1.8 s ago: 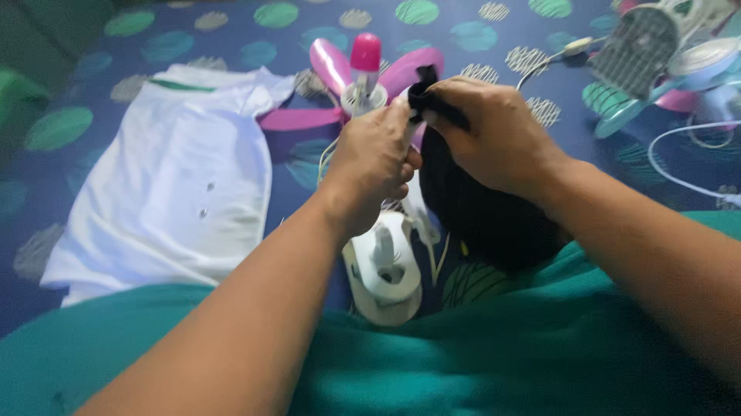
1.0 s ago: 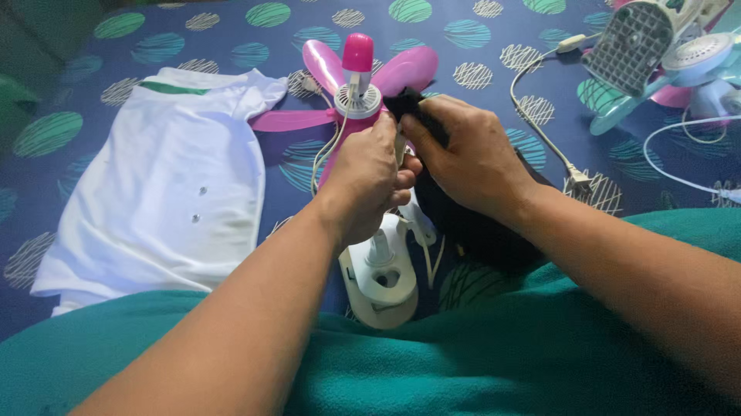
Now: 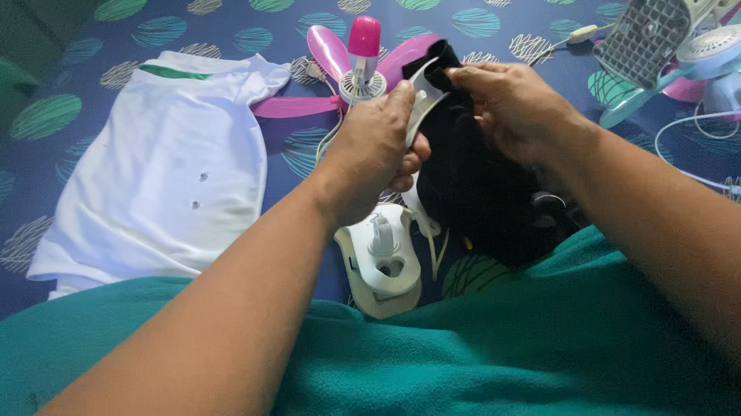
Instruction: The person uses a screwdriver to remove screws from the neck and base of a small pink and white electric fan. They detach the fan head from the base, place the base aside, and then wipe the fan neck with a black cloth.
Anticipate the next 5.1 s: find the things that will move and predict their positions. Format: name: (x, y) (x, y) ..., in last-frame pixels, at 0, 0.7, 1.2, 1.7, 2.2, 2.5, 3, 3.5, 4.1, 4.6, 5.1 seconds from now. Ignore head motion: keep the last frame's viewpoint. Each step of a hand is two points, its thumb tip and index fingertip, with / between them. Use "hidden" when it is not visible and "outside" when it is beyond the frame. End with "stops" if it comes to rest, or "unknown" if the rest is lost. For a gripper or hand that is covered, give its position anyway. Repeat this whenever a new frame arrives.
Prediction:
white plastic fan neck piece: (419, 102) (403, 109) (407, 116) (402, 124) (394, 89) (415, 112) (417, 103) (419, 95) (436, 116) (419, 99) (427, 110)
black cloth: (477, 179) (469, 192) (474, 190) (476, 188) (484, 152) (474, 175) (464, 183) (481, 167) (481, 184) (476, 184) (475, 180)
left hand: (405, 83)/(427, 117) (395, 79)/(411, 107) (396, 98)/(415, 121) (389, 93)/(405, 127) (371, 83)/(396, 109) (403, 86)/(422, 118) (413, 101)/(417, 137) (418, 131)/(400, 114) (436, 145)/(422, 142) (432, 113)/(419, 142) (441, 123)/(425, 154)
right hand: (452, 66)/(441, 76) (424, 90)/(422, 87) (427, 87)/(430, 83) (419, 91)/(420, 83) (507, 25)/(491, 26) (440, 82)/(441, 77) (431, 86)/(430, 82) (485, 37)/(480, 27) (468, 55)/(470, 56) (449, 68)/(448, 63) (447, 64)/(453, 57)

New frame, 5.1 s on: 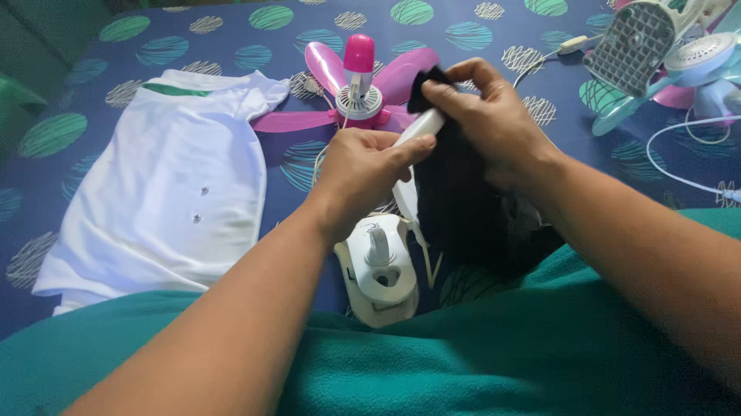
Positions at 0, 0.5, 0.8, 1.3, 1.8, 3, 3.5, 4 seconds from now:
white plastic fan neck piece: (419, 129) (411, 140) (417, 144) (423, 148) (414, 150) (397, 136) (399, 109) (385, 99)
black cloth: (469, 194) (479, 192) (472, 205) (473, 206) (471, 213) (467, 208) (484, 184) (467, 208)
left hand: (433, 142)/(419, 171) (413, 165)/(400, 163) (417, 162)/(406, 157) (412, 175)/(400, 169) (413, 167)/(400, 163) (371, 123)/(399, 132) (378, 85)/(410, 123) (363, 87)/(404, 107)
right hand: (437, 85)/(443, 78) (440, 70)/(441, 71) (418, 94)/(423, 94) (426, 97)/(423, 96) (419, 106)/(419, 102) (403, 100)/(401, 99) (461, 54)/(457, 65) (401, 101)/(400, 91)

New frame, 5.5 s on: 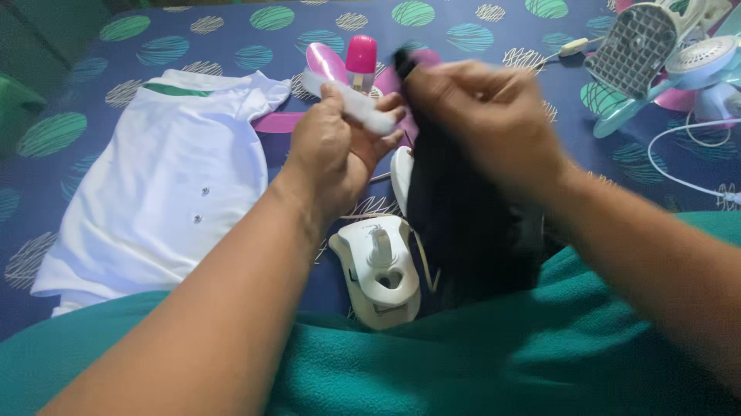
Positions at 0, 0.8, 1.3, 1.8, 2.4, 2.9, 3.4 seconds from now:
white plastic fan neck piece: (351, 103) (381, 81) (395, 107) (401, 121) (403, 118) stops
left hand: (329, 86)/(372, 92) (377, 78)/(399, 106) (405, 104)/(411, 136) (407, 116)/(415, 145) (415, 123)/(421, 144) (405, 105)/(418, 135) (396, 105)/(421, 123)
right hand: (415, 89)/(410, 70) (408, 114)/(397, 131) (419, 121)/(412, 139) (420, 140)/(417, 150) (422, 141)/(414, 134) (416, 120)/(405, 126) (459, 67)/(442, 105)

